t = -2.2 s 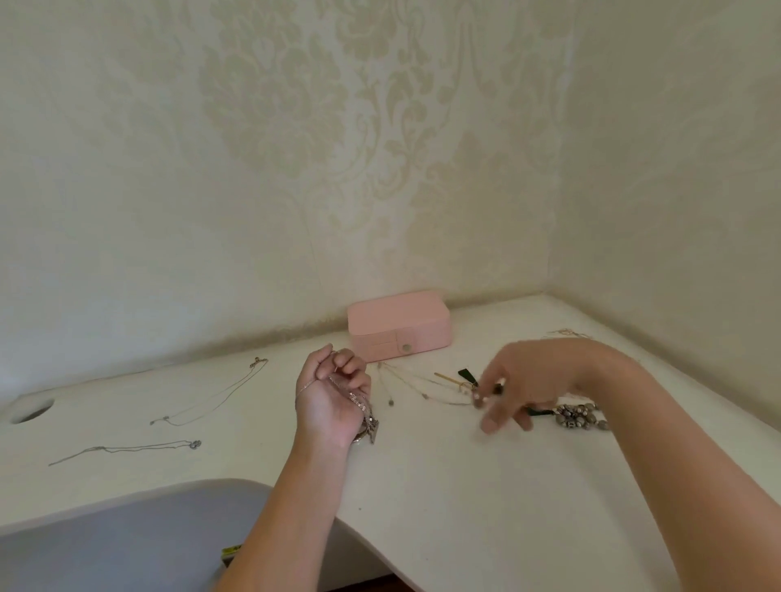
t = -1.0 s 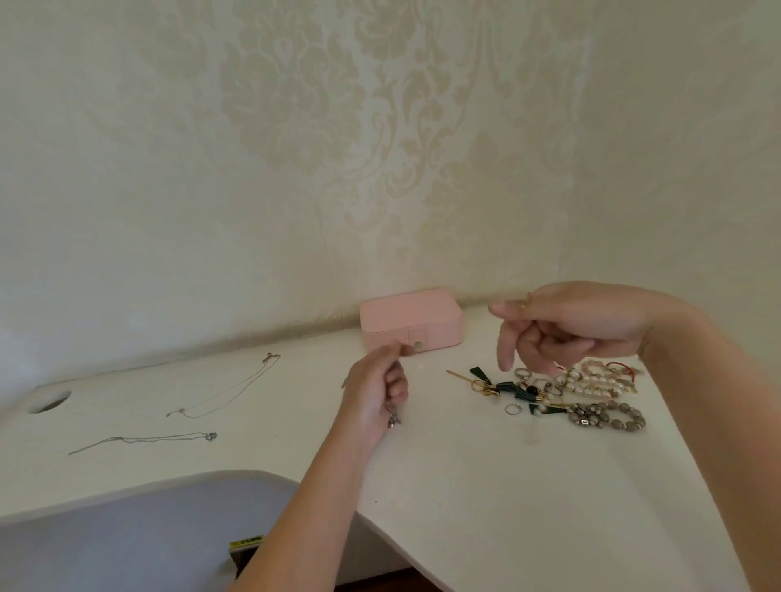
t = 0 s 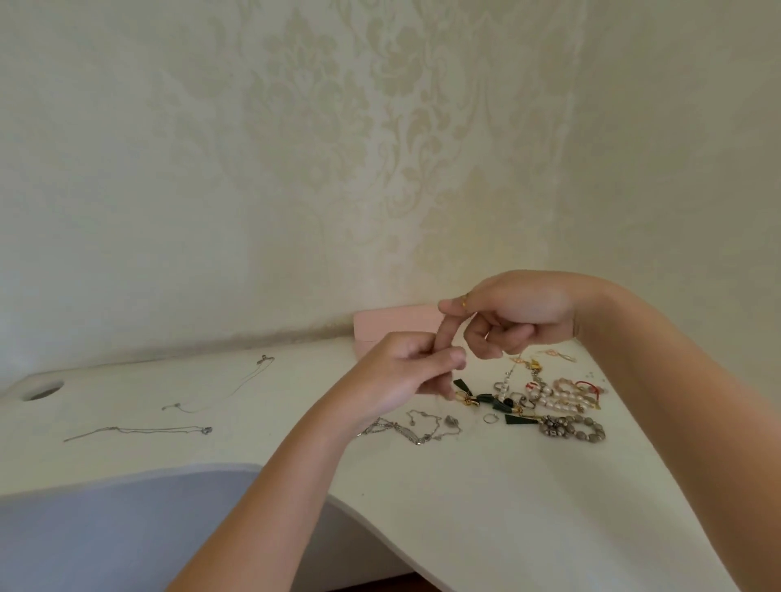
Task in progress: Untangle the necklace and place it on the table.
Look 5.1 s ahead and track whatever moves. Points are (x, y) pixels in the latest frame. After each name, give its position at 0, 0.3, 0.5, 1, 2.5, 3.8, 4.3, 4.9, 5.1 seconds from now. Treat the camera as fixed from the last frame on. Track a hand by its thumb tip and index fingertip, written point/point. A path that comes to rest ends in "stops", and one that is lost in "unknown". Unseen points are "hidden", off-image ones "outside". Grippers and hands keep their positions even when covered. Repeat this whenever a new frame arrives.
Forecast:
gold chain necklace with small pearls: (470, 354) (391, 413) (318, 399) (270, 431) (334, 372) stops
tangled silver pendant necklaces: (411, 427) (411, 427) (411, 427) (371, 417) (397, 386) (433, 376) (445, 371) (449, 371) (457, 355)
left hand: (462, 352)/(461, 370) (348, 323)/(364, 341) (305, 309)/(329, 319) (285, 345)/(307, 352) (395, 397)/(392, 385) (412, 329)/(396, 333) (382, 354)/(391, 347) (410, 329)/(392, 349) (393, 288)/(365, 301)
right hand: (440, 305)/(439, 353) (431, 336)/(424, 365) (411, 373)/(396, 370) (390, 411)/(376, 416) (420, 417)/(396, 394) (405, 359)/(397, 359) (420, 364)/(411, 363) (413, 352)/(420, 365) (434, 346)/(453, 359)

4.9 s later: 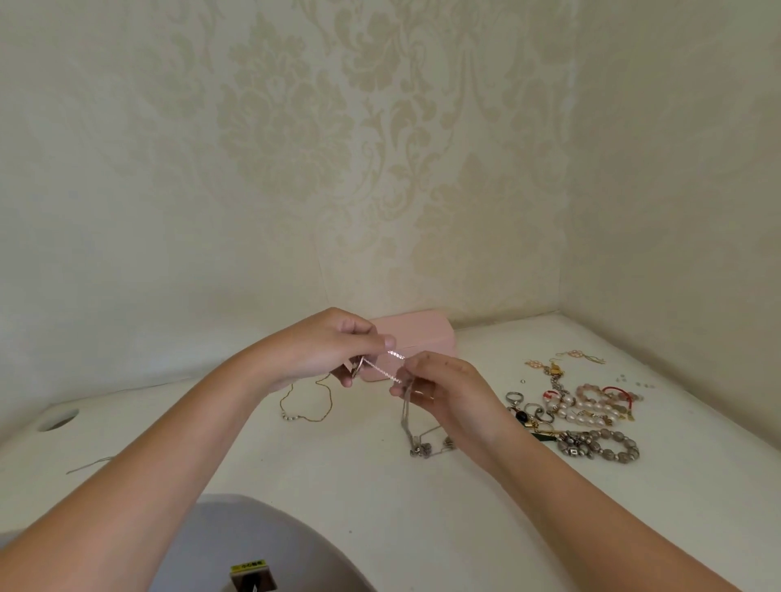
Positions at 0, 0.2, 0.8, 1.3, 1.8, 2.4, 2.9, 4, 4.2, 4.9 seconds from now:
tangled silver pendant necklaces: (406, 397) (408, 378) (400, 384) (404, 409) (440, 424) (426, 408) (432, 412) (473, 407) (468, 402) (431, 451)
left hand: (394, 341)/(372, 365) (369, 297)/(334, 315) (329, 313)/(342, 323) (328, 348)/(337, 349) (429, 426)/(435, 405) (328, 450)/(361, 409) (297, 435)/(340, 415) (435, 391)/(443, 418) (434, 389)/(447, 421) (398, 381)/(414, 386)
right hand: (398, 367)/(404, 382) (420, 359)/(443, 373) (443, 342)/(430, 371) (433, 353)/(430, 394) (446, 364)/(424, 379) (483, 361)/(475, 374) (497, 382)/(514, 390) (480, 331)/(458, 332) (483, 348)/(472, 336) (448, 427)/(457, 438)

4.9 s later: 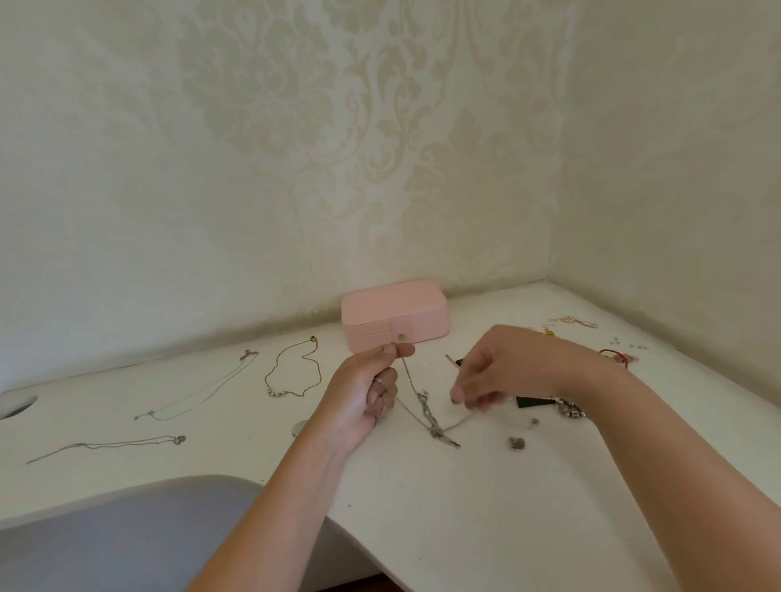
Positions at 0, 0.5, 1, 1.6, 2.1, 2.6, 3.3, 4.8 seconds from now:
tangled silver pendant necklaces: (431, 420) (429, 421) (430, 385) (447, 380) (443, 356) (449, 365) (467, 369) (418, 363)
left hand: (393, 350)/(411, 355) (393, 348)/(407, 353) (369, 336)/(383, 338) (359, 334)/(384, 348) (306, 351)/(330, 353) (337, 349)/(357, 345) (462, 373)/(466, 379) (367, 310)/(347, 347)
right hand: (450, 394)/(459, 405) (423, 388)/(416, 389) (456, 357)/(448, 357) (468, 324)/(466, 333) (503, 280)/(488, 280) (505, 283)/(477, 268) (474, 285)/(455, 275) (472, 284)/(464, 291)

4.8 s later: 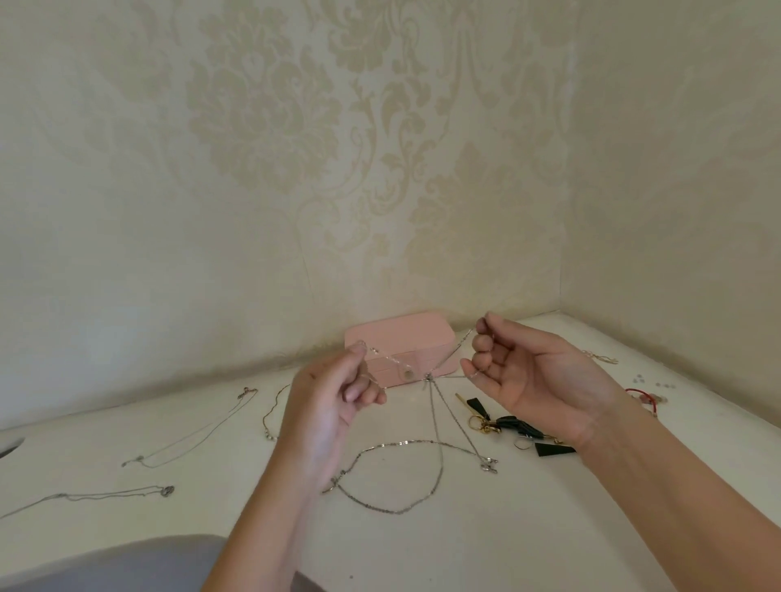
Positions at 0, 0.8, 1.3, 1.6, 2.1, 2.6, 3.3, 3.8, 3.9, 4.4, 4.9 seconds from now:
tangled silver pendant necklaces: (427, 409) (420, 409) (419, 404) (421, 397) (438, 441) (446, 473) (513, 493) (491, 495) (490, 498) (471, 501) (470, 492)
left hand: (371, 349)/(349, 391) (383, 260)/(373, 304) (413, 263)/(435, 276) (422, 261)/(448, 262) (469, 348)/(495, 339) (586, 553)/(599, 525) (504, 519)/(464, 442) (494, 559)/(469, 472) (498, 578)/(485, 491) (471, 585)/(448, 552) (468, 482)/(449, 470)
right hand: (484, 322)/(475, 328) (447, 392)/(429, 386) (424, 406)/(412, 395) (415, 370)/(401, 387) (438, 370)/(441, 393) (487, 456)/(483, 446) (568, 520)/(560, 514) (484, 511)/(497, 494) (483, 498)/(495, 493) (467, 482)/(470, 470) (461, 468)/(467, 452)

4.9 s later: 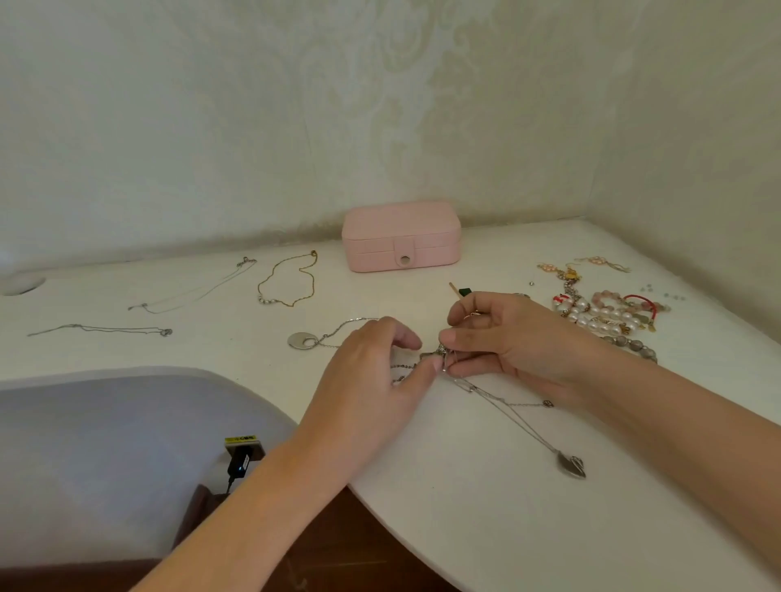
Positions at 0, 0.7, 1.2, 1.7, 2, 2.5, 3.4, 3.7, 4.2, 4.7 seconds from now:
tangled silver pendant necklaces: (439, 363) (433, 366) (430, 354) (421, 351) (419, 350) (412, 336) (415, 348) (412, 346) (420, 349) (424, 344)
left hand: (439, 353)/(423, 341) (435, 328)/(434, 354) (404, 301)/(407, 342) (386, 287)/(381, 337) (413, 309)/(422, 335) (408, 330)/(430, 310) (407, 336)/(423, 316) (406, 340)/(416, 316) (429, 364)/(423, 329) (420, 354)/(440, 331)
right hand: (434, 340)/(444, 327) (436, 355)/(428, 338) (431, 334)/(428, 352) (419, 332)/(428, 359) (423, 334)/(429, 361) (430, 328)/(418, 336) (442, 310)/(437, 327) (439, 304)/(444, 323) (429, 312)/(424, 331) (470, 282)/(472, 304)

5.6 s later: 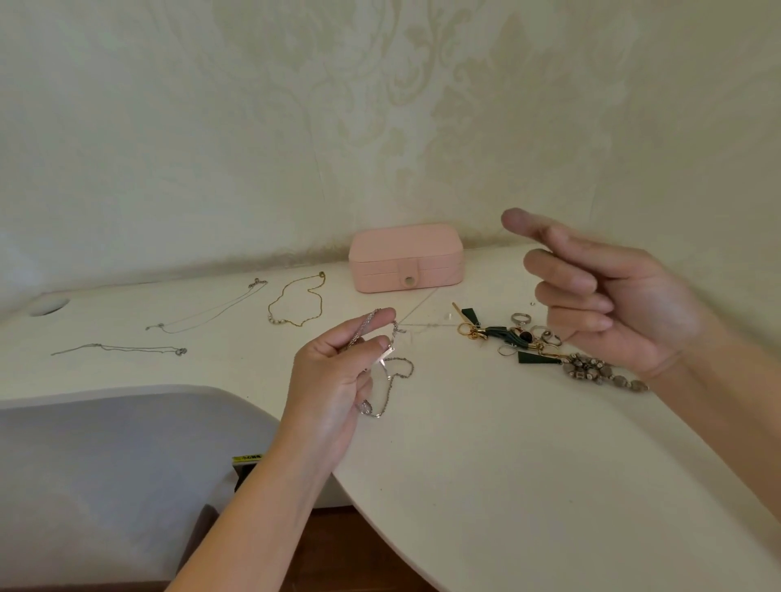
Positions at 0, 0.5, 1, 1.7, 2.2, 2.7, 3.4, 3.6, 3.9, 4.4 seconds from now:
tangled silver pendant necklaces: (394, 344) (398, 341) (395, 339) (391, 334) (381, 340) (385, 336) (388, 336) (390, 337) (394, 340) (407, 354)
left hand: (385, 348)/(391, 318) (385, 360)/(393, 306) (386, 355)/(401, 301) (385, 329)/(385, 292) (340, 309)/(358, 295) (389, 347)/(384, 283) (392, 330)/(392, 295) (400, 338)/(401, 299) (413, 355)/(412, 311) (424, 375)/(435, 325)
right hand: (546, 238)/(500, 222) (517, 259)/(460, 237) (521, 256)/(468, 229) (515, 274)/(461, 237) (513, 268)/(458, 229) (544, 258)/(483, 227) (539, 263)/(479, 233) (528, 267)/(483, 238) (545, 238)/(502, 217) (496, 322)/(476, 316)

